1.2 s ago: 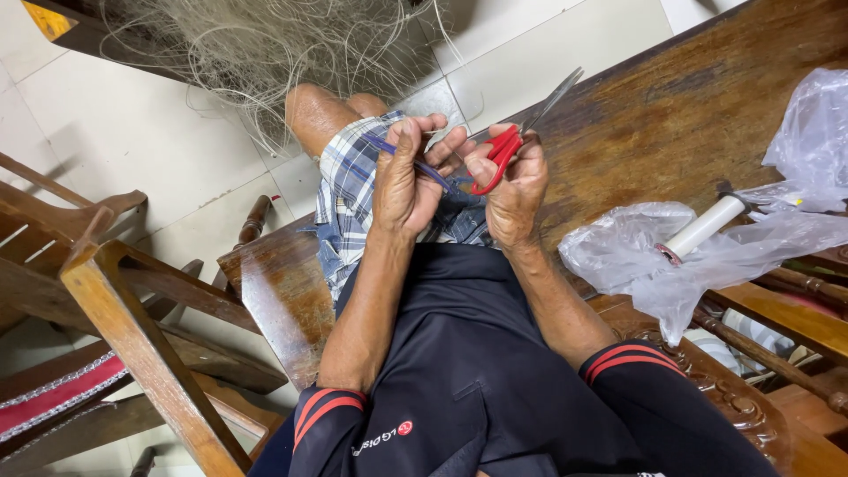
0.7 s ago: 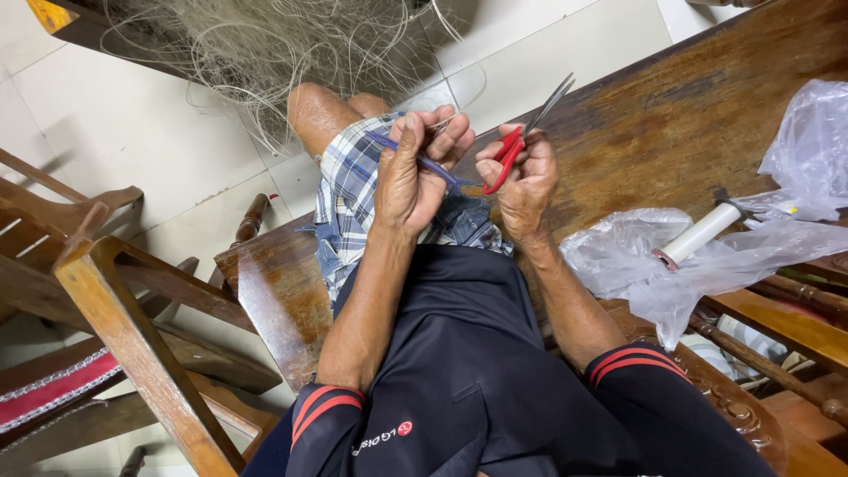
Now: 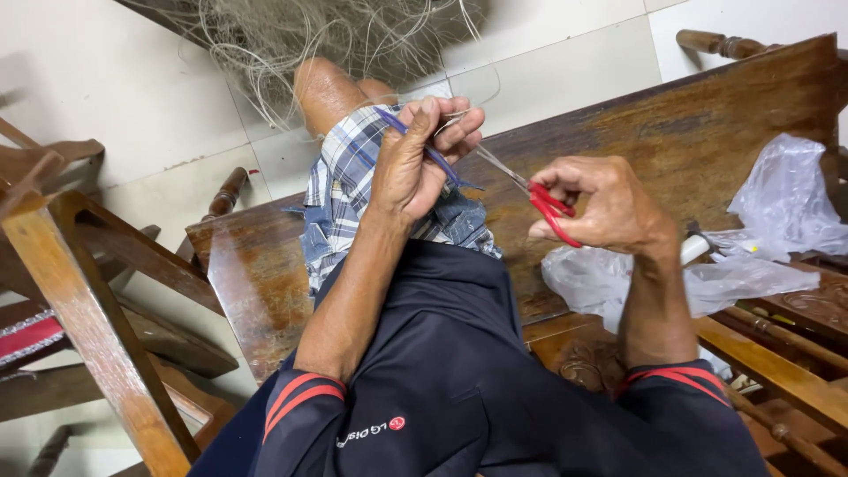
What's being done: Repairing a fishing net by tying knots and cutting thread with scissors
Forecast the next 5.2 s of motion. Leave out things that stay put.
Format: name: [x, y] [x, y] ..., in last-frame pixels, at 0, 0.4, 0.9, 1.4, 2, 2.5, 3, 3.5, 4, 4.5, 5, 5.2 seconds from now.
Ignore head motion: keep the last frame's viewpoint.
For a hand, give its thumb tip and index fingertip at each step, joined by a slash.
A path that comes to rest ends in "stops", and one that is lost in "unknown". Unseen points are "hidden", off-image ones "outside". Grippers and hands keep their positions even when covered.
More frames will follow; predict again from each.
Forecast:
red-handled scissors: [533, 189] [540, 169] [542, 163] [529, 165] [521, 161] [529, 190] [533, 143] [551, 124] [560, 111] [544, 116] [532, 116] [536, 109]
blue netting needle: [424, 147] [423, 144] [421, 143] [423, 145] [424, 150] [424, 150] [420, 161] [432, 175] [356, 173] [337, 196] stops
strand of clear fishing net line: [454, 119] [452, 121] [457, 121] [462, 129] [466, 132] [468, 133] [473, 132] [477, 151] [446, 148] [432, 159] [435, 177] [436, 177]
left hand: [430, 104]/[444, 109] [434, 101]/[448, 108] [439, 101]/[455, 112] [444, 103]/[460, 115] [445, 107]/[460, 117] [436, 106]/[453, 114] [433, 120]/[448, 123] [444, 141]/[457, 137] [362, 141]/[376, 142] [320, 164]/[342, 158] [318, 167]/[344, 163] [319, 169]/[342, 169]
right hand: [529, 226]/[535, 189] [542, 206]/[547, 171] [551, 204]/[554, 175] [542, 209]/[540, 179] [530, 202]/[535, 175] [533, 234]/[529, 187] [499, 161]/[513, 144] [535, 137]/[525, 110] [550, 116]/[537, 95] [532, 119]/[523, 98] [508, 132]/[499, 110] [510, 128]/[503, 105]

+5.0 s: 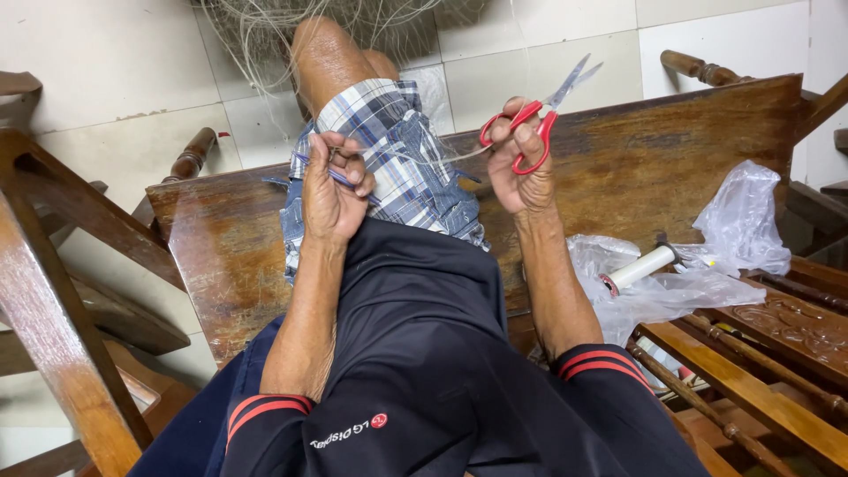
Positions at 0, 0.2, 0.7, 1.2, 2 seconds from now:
red-handled scissors: [543, 111] [550, 105] [507, 116] [458, 128] [544, 106]
blue netting needle: [337, 176] [334, 174] [322, 178] [303, 208] [263, 207]
strand of clear fishing net line: [437, 162] [439, 162] [401, 161] [382, 190] [396, 171]
left hand: [313, 136]/[342, 136] [314, 138]/[339, 141] [306, 144]/[333, 147] [296, 181]/[326, 194] [233, 178]/[255, 176]
right hand: [518, 125]/[510, 101] [521, 121]/[516, 96] [490, 127]/[476, 111] [438, 136]/[433, 112] [570, 103]/[532, 72]

